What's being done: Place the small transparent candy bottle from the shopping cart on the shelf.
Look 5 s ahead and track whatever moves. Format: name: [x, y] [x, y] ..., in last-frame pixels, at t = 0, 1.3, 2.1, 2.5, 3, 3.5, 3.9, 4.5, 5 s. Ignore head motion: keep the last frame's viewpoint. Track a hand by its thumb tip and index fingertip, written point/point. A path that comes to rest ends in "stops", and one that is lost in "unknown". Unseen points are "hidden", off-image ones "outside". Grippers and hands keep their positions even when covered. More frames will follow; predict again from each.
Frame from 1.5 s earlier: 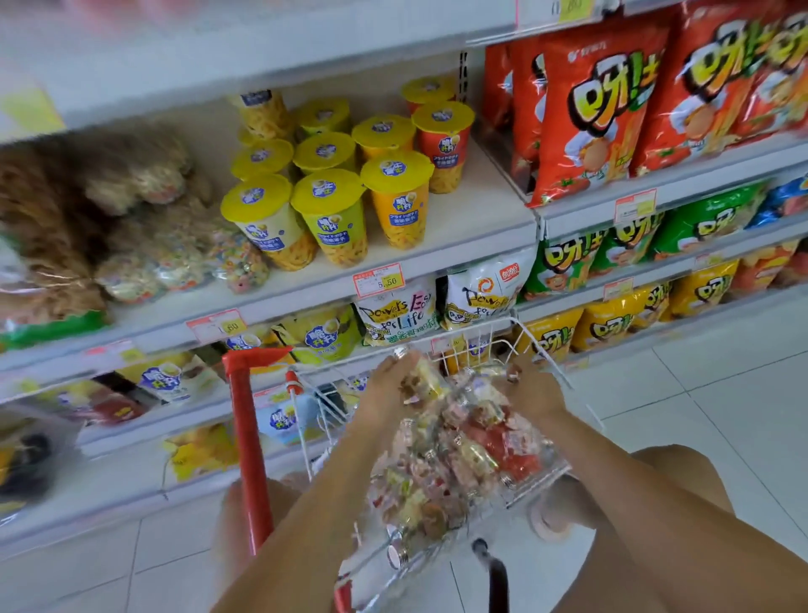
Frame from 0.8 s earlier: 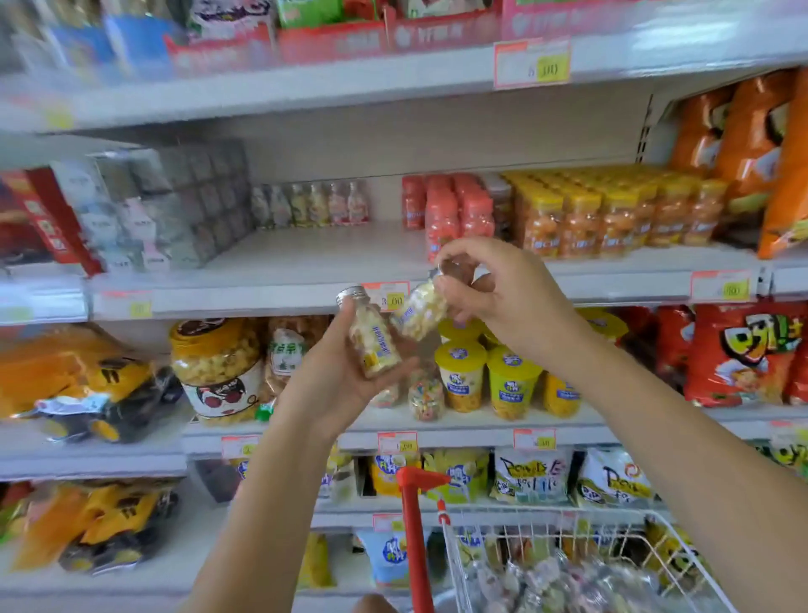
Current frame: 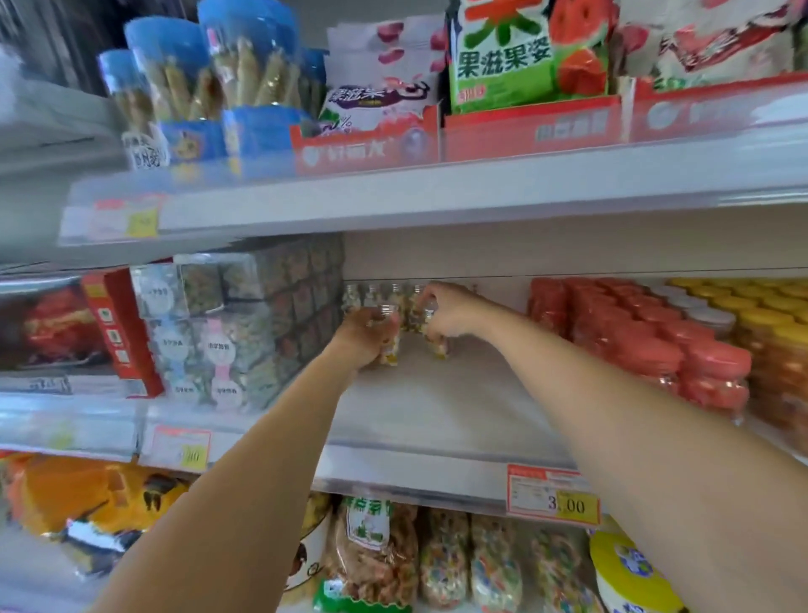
small clear bottle of yellow candy: [389, 336] [393, 314] [389, 303] stops
small clear bottle of yellow candy: [432, 329] [417, 313] [415, 306] stops
small clear bottle of yellow candy: hidden hidden hidden hidden hidden outside outside outside [472, 409]
small clear bottle of yellow candy: hidden hidden hidden hidden hidden outside outside outside [641, 445]
left hand: [400, 312]/[396, 324] [395, 332]/[383, 327] outside outside outside outside outside outside [512, 443]/[484, 429]
right hand: [432, 340]/[417, 308] [416, 329]/[438, 306] [635, 554]/outside outside outside outside outside outside [615, 494]/[631, 434]

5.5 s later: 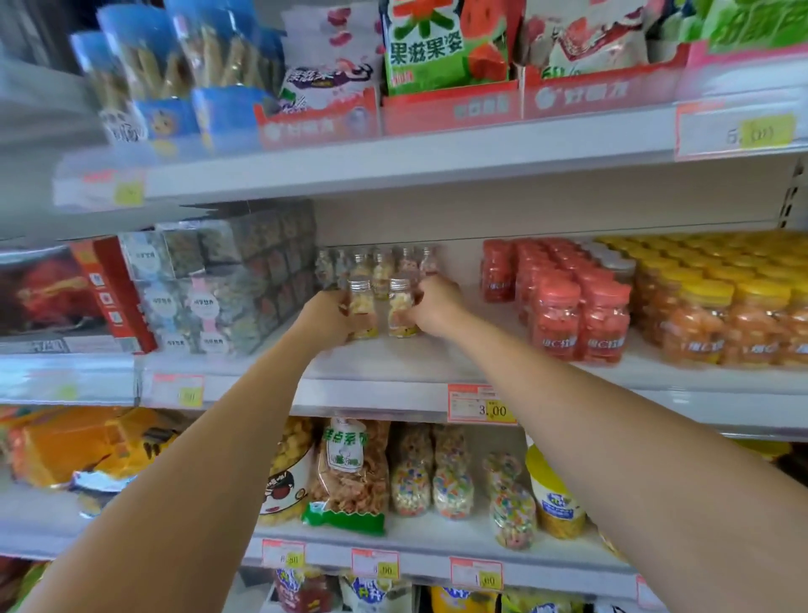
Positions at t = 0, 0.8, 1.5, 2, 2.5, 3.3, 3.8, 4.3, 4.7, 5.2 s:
small clear bottle of yellow candy: [362, 310] [359, 285] stops
small clear bottle of yellow candy: [403, 308] [384, 284] stops
small clear bottle of multicolored candy: hidden hidden hidden hidden hidden hidden hidden outside [549, 575] [316, 315]
small clear bottle of multicolored candy: hidden hidden hidden hidden hidden hidden hidden outside outside [404, 306]
left hand: [377, 319]/[355, 315] [368, 302]/[359, 297] [346, 293]/[347, 294] [364, 294]/[365, 300] outside outside outside outside [531, 542]/[539, 545] [317, 268]/[319, 300]
right hand: [392, 311]/[410, 303] [392, 306]/[401, 302] [393, 301]/[402, 301] [387, 295]/[396, 308] [622, 592]/[661, 612] outside outside outside outside/[657, 576] [410, 314]/[414, 281]

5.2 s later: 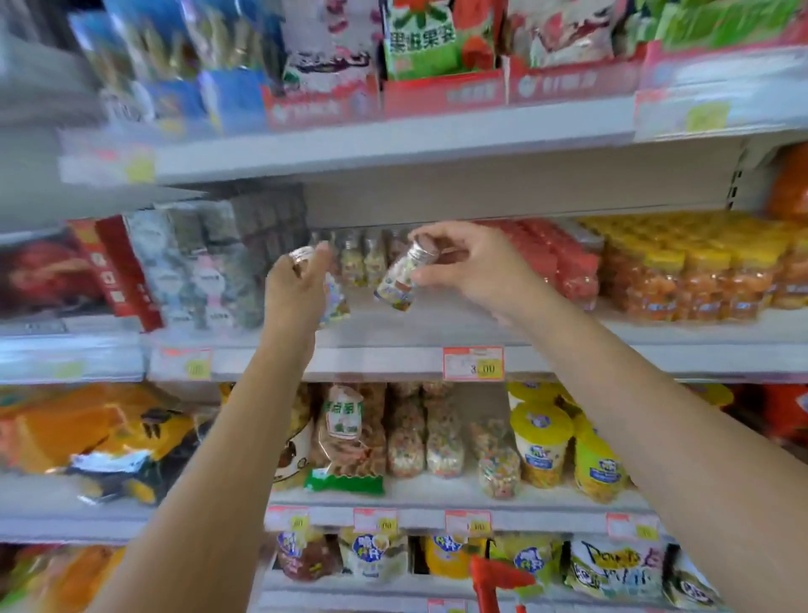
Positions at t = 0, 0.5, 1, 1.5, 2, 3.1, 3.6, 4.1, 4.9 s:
small clear bottle of multicolored candy: [322, 286] [303, 279] [300, 267] [303, 261] [309, 252] [310, 260] [310, 260] hidden hidden
small clear bottle of multicolored candy: [405, 273] [326, 274] [323, 270] [325, 263] [329, 259] [330, 259] [330, 259] hidden hidden
left hand: [322, 242]/[324, 272] [312, 261]/[300, 254] [295, 282]/[294, 286] [298, 274]/[296, 277] [301, 263]/[303, 267] [323, 275]/[331, 297] [476, 570]/[449, 602] outside outside
right hand: [410, 281]/[413, 252] [331, 269]/[318, 253] [318, 265]/[315, 242] [322, 255]/[322, 234] [335, 238]/[328, 228] [336, 266]/[350, 269] [517, 558]/[562, 583] outside outside

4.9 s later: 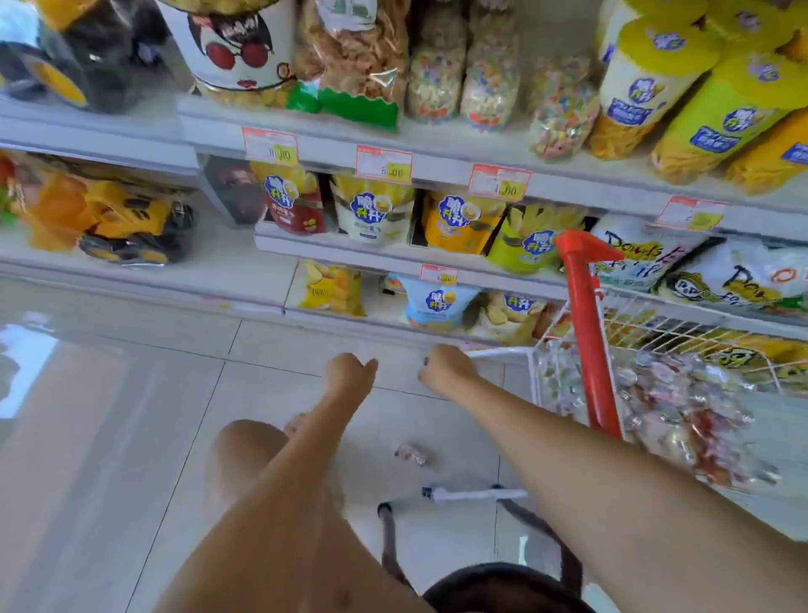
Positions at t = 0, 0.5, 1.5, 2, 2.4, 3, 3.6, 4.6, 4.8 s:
small clear bottle of pink candy: [412, 454] [412, 454] [398, 425] [391, 351] [490, 270] outside [799, 392] hidden outside
small clear bottle of pink candy: hidden hidden hidden hidden hidden hidden [636, 377] outside outside
left hand: [368, 359]/[368, 384] [351, 420]/[354, 421] [354, 418]/[353, 428] [361, 365]/[353, 359] [452, 293]/[451, 334] [702, 382]/[702, 407] [669, 416]/[686, 413] unknown
right hand: [426, 370]/[430, 362] [416, 422]/[414, 419] [395, 435]/[404, 420] [382, 354]/[400, 350] [478, 278]/[494, 278] [773, 399]/[799, 379] [774, 396]/[794, 385] unknown

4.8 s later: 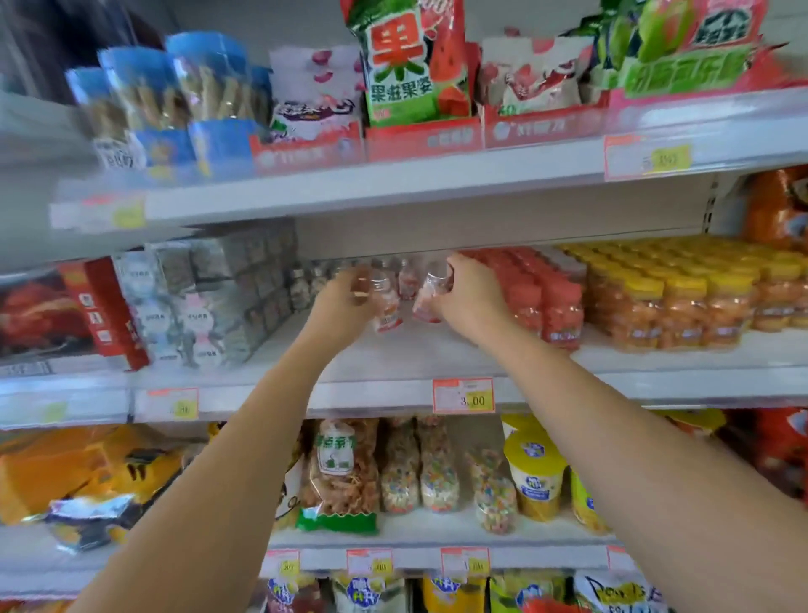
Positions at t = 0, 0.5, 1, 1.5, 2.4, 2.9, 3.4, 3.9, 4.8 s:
small clear bottle of yellow candy: hidden [371, 303] [371, 303] [371, 303] [368, 293] [366, 292] stops
small clear bottle of pink candy: [433, 292] [420, 290] [412, 284] [408, 275] stops
small clear bottle of pink candy: [384, 301] [398, 291] [392, 288] [392, 286] [386, 276] stops
left hand: [381, 297]/[372, 278] [392, 280]/[400, 259] [396, 277]/[387, 260] [389, 276]/[385, 255] [343, 306]/[320, 301] [343, 312]/[325, 314] [397, 370]/[364, 418] outside outside
right hand: [423, 305]/[434, 281] [428, 284]/[431, 275] [412, 288]/[421, 283] [423, 284]/[433, 272] [361, 311]/[377, 288] [369, 306]/[375, 297] [437, 353]/[458, 347] outside outside

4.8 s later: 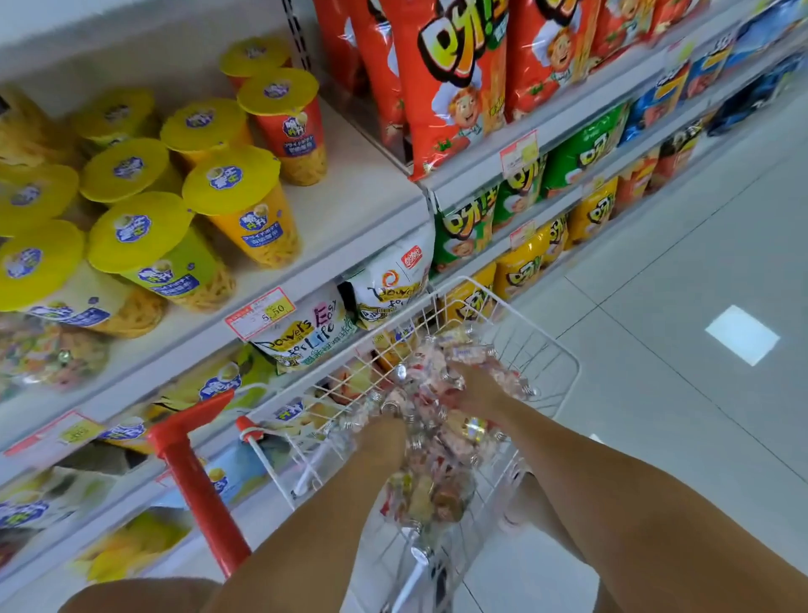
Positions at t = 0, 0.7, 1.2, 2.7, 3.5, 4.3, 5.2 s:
small clear bottle of pale pink candy: [394, 407] [221, 435] hidden outside outside hidden hidden
small clear bottle of pale pink candy: [454, 383] [375, 367] hidden outside outside hidden hidden
left hand: [392, 454]/[393, 434] [264, 363]/[286, 380] unknown
right hand: [448, 400]/[451, 360] [388, 349]/[402, 354] unknown

